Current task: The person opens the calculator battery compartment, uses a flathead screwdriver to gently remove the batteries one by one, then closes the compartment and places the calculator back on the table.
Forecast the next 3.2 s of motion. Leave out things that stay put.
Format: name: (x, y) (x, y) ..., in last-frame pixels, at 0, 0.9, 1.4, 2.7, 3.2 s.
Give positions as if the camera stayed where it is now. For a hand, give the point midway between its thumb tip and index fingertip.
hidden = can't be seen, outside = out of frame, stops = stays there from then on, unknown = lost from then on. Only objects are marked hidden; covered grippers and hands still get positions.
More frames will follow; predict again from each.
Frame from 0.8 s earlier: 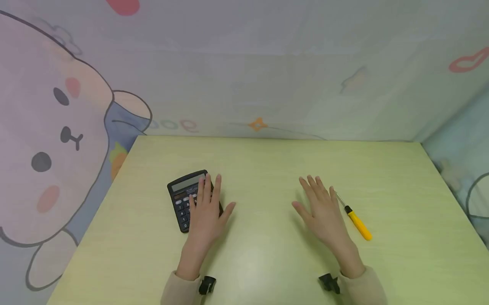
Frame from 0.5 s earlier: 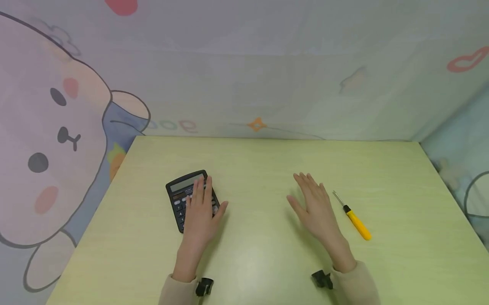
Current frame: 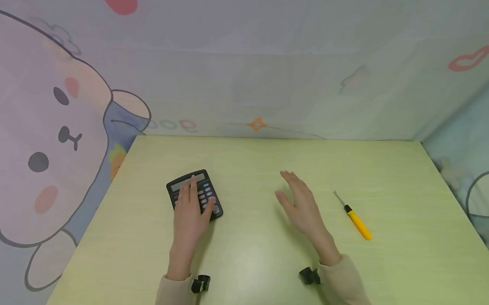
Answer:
left hand: (204, 185) (185, 185) (178, 189) (178, 197) (178, 200)
right hand: (275, 180) (249, 182) (237, 180) (219, 188) (212, 187)

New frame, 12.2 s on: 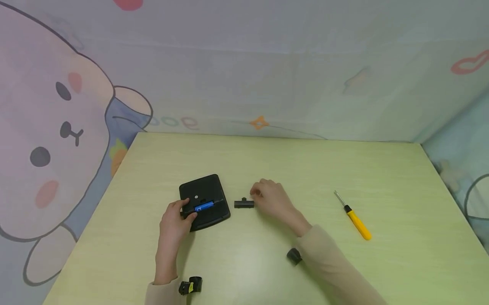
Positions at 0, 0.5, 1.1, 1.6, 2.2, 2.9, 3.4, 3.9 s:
yellow-handled screwdriver: (353, 216) (353, 216) (353, 216) (353, 216) (352, 215) (325, 209) (295, 204) (258, 204)
right hand: (251, 193) (281, 195) (321, 200) (344, 213) (346, 216) (320, 209) (290, 204) (256, 203)

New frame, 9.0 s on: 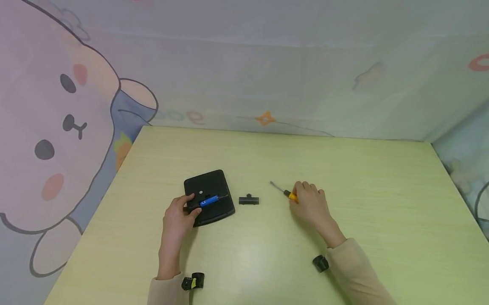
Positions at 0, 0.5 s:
right hand: (289, 196) (283, 187)

